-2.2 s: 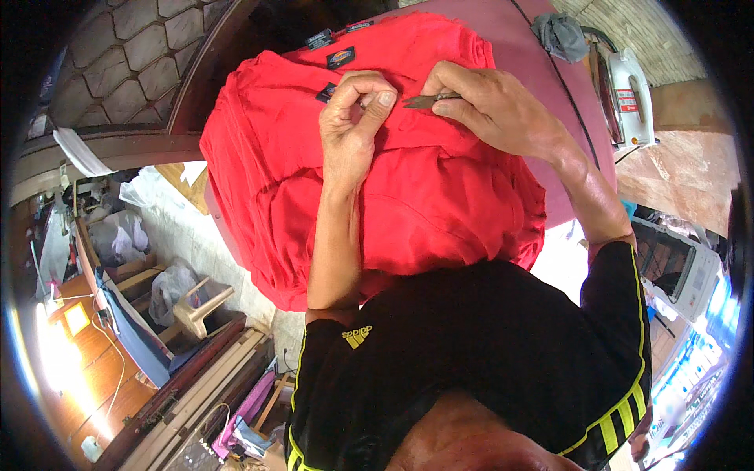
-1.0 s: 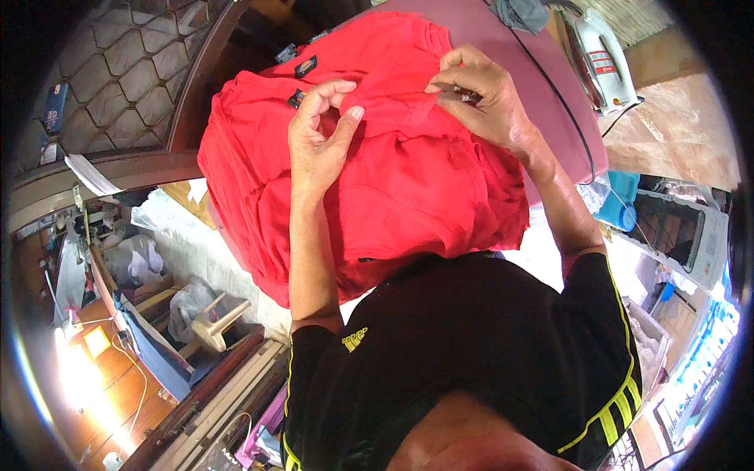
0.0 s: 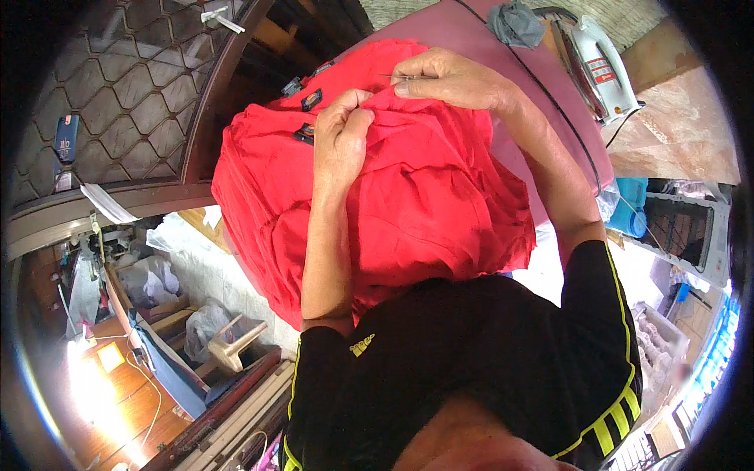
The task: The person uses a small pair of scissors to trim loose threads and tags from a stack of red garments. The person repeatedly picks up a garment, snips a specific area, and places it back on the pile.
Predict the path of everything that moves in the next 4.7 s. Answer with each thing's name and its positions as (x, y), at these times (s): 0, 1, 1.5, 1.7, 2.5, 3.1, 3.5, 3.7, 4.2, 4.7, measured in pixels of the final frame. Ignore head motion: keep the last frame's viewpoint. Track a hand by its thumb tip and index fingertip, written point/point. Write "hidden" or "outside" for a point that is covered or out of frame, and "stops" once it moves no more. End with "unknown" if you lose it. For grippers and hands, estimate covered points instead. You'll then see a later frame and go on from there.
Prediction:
small metal thread snips: (412, 79) (421, 97) (427, 98) (440, 92) (405, 91) (409, 97) (453, 89) (526, 75) (490, 98) (467, 77)
red T-shirt with black label: (383, 159) (393, 159) (395, 159) (394, 159) (382, 154) (379, 156) (382, 160) (382, 160) (402, 159) (397, 155)
left hand: (367, 112)/(378, 106) (383, 98)/(391, 100) (388, 101)/(393, 101) (391, 101)/(395, 99) (378, 96)/(377, 95) (382, 94)/(382, 92) (375, 108)/(372, 103) (533, 232)/(540, 229) (384, 108)/(362, 101) (382, 126)/(369, 112)
right hand: (399, 94)/(399, 95) (409, 97)/(411, 86) (407, 102)/(412, 88) (412, 96)/(419, 94) (418, 96)/(411, 90) (415, 101)/(419, 93) (462, 93)/(451, 85) (527, 82)/(515, 73) (466, 95)/(463, 76) (445, 93)/(439, 80)

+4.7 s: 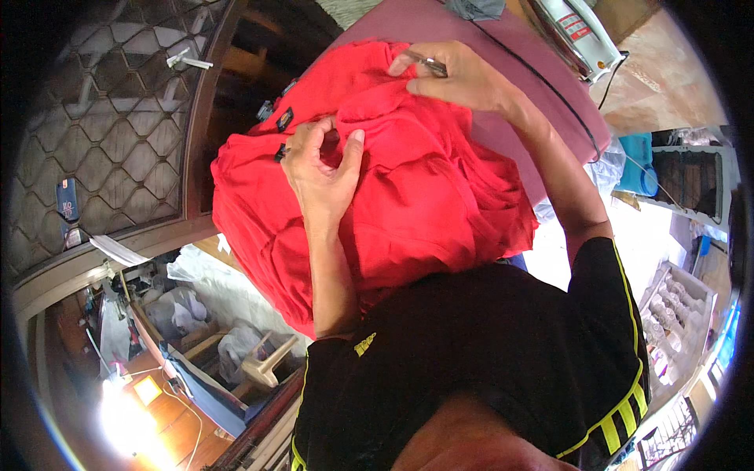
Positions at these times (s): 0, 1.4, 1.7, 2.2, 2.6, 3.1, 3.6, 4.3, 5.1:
small metal thread snips: (429, 64) (429, 56) (437, 56) (376, 64) (398, 76) (426, 84) (400, 105) (565, 132) (412, 111)
red T-shirt with black label: (371, 159) (357, 161) (354, 164) (353, 176) (383, 169) (352, 175) (368, 160) (370, 170) (379, 166)
left hand: (354, 132)/(337, 122) (356, 122)/(301, 70) (354, 133)/(309, 76) (356, 143)/(335, 97) (378, 137)/(365, 122) (319, 196)/(322, 196) (355, 181)/(327, 165) (359, 144)/(333, 132) (367, 152)/(364, 160)
right hand: (410, 85)/(401, 74) (392, 92)/(382, 37) (405, 70)/(399, 48) (372, 95)/(342, 86) (385, 96)/(365, 76) (400, 108)/(389, 87) (389, 121)/(379, 109) (538, 145)/(552, 137) (401, 121)/(391, 110)

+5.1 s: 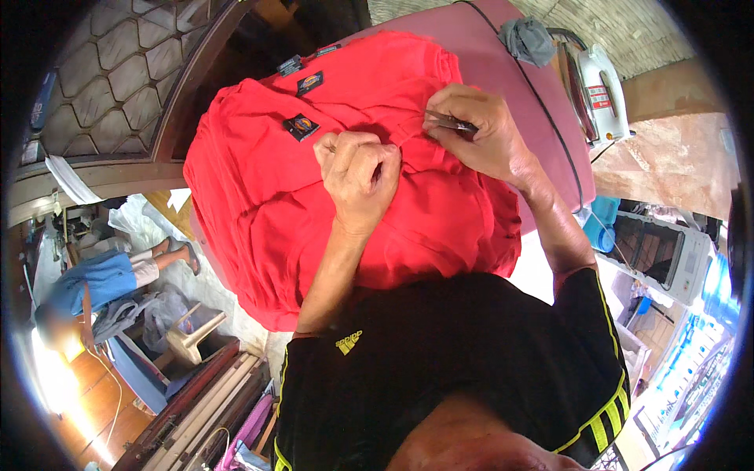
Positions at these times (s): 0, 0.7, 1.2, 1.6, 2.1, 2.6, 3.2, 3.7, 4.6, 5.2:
small metal thread snips: (450, 122) (435, 100) (406, 116) (446, 131) (475, 79) (469, 35) (445, 13) (510, 243) (389, 224) (286, 219)
red T-shirt with black label: (406, 165) (392, 161) (388, 171) (356, 165) (337, 160) (335, 175) (338, 165) (314, 231) (358, 244) (319, 272)
left hand: (388, 146)/(388, 154) (394, 129)/(386, 120) (398, 131)/(392, 120) (329, 170)/(327, 155) (251, 106)/(269, 80) (214, 117)/(215, 99) (225, 105)/(222, 91) (230, 264)/(226, 251) (332, 268)/(328, 263) (266, 266)/(246, 271)
right hand: (435, 128)/(431, 115) (421, 112)/(424, 103) (417, 123)/(415, 108) (443, 135)/(425, 120) (459, 96)/(448, 77) (457, 57)/(458, 53) (440, 30)/(441, 26) (494, 237)/(495, 215) (376, 236)/(376, 222) (289, 224)/(273, 213)

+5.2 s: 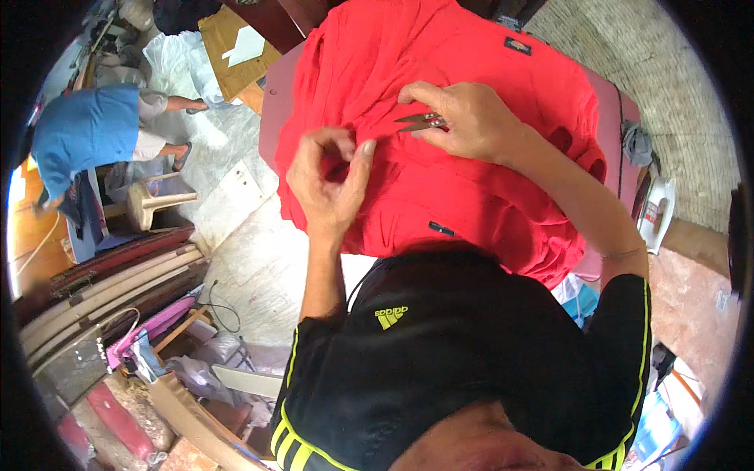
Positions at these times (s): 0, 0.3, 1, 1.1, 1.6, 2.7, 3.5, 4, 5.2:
small metal thread snips: (424, 121) (433, 134) (505, 63) (508, 72) (582, 205) (596, 225) (586, 252) (607, 141) (524, 47)
red T-shirt with black label: (424, 188) (418, 184) (421, 150) (421, 161) (443, 174) (456, 176) (465, 167) (459, 194) (459, 194)
red T-shirt with black label: (483, 71) (483, 71) (483, 71) (483, 71) (483, 71) (483, 71) (483, 71) (483, 71) (495, 93)
left hand: (369, 148)/(347, 138) (351, 109)/(352, 89) (367, 61)/(386, 65) (355, 67)/(372, 65) (318, 126)/(307, 116) (527, 214)/(535, 200) (509, 275)/(528, 265) (385, 179)/(396, 167) (504, 33)/(513, 32)
right hand: (422, 128)/(418, 106) (435, 133)/(428, 122) (477, 69)/(472, 56) (475, 78)/(469, 58) (560, 210)/(568, 183) (582, 212)/(585, 199) (564, 261)/(566, 241) (596, 133)/(590, 130) (527, 53)/(535, 51)

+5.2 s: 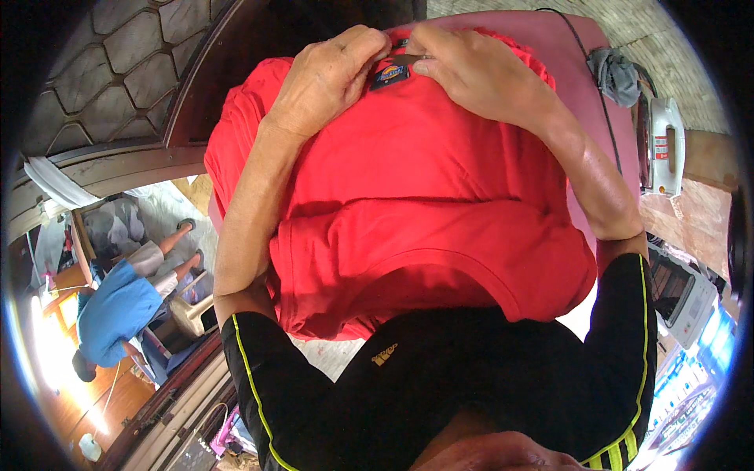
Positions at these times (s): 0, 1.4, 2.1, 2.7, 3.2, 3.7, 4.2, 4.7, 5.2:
small metal thread snips: (408, 59) (543, 50) (578, 178) (545, 260) (547, 257) (552, 255) (521, 284) (500, 276) (551, 262)
red T-shirt with black label: (406, 141) (446, 116) (487, 195) (443, 182) (447, 182) (454, 191) (451, 190) (443, 191) (456, 196)
left hand: (375, 58)/(382, 50) (473, 49)/(455, 43) (530, 203)/(536, 150) (481, 256)/(487, 253) (476, 260)/(481, 262) (493, 274)/(494, 267) (471, 262)/(474, 264) (474, 267)/(475, 270) (490, 272)/(496, 269)
right hand: (416, 66)/(426, 54) (517, 64)/(522, 44) (542, 191)/(574, 122) (524, 274)/(544, 235) (523, 265)/(540, 235) (527, 261)/(542, 232) (522, 293)/(530, 279) (513, 279)/(518, 277) (547, 268)/(539, 253)

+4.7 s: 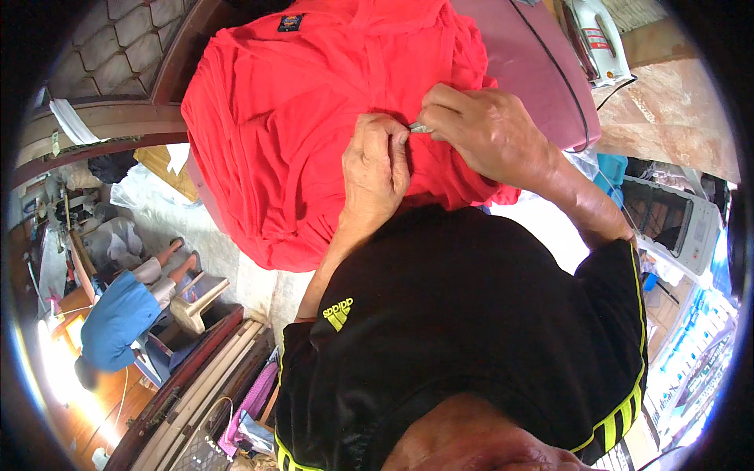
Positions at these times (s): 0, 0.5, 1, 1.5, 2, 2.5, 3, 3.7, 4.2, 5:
small metal thread snips: (421, 127) (470, 106) (464, 106) (418, 123) (450, 107) (400, 102) (386, 119) (403, 66) (398, 98) (420, 81)
red T-shirt with black label: (359, 80) (364, 74) (355, 77) (355, 77) (355, 77) (338, 73) (331, 80) (331, 66) (335, 70) (328, 67)
left hand: (398, 132)/(397, 132) (407, 124)/(409, 116) (380, 156)/(378, 155) (393, 156)/(389, 154) (349, 230)/(346, 222) (375, 128)/(370, 130) (373, 134)/(372, 133) (402, 115)/(374, 103) (362, 115)/(361, 117) (323, 132)/(327, 135)
right hand: (436, 130)/(439, 124) (470, 116)/(451, 97) (461, 113)/(448, 97) (437, 132)/(430, 119) (445, 118)/(434, 98) (406, 111)/(394, 90) (409, 116)/(393, 113) (395, 77)/(387, 56) (403, 105)/(396, 94) (421, 92)/(406, 79)

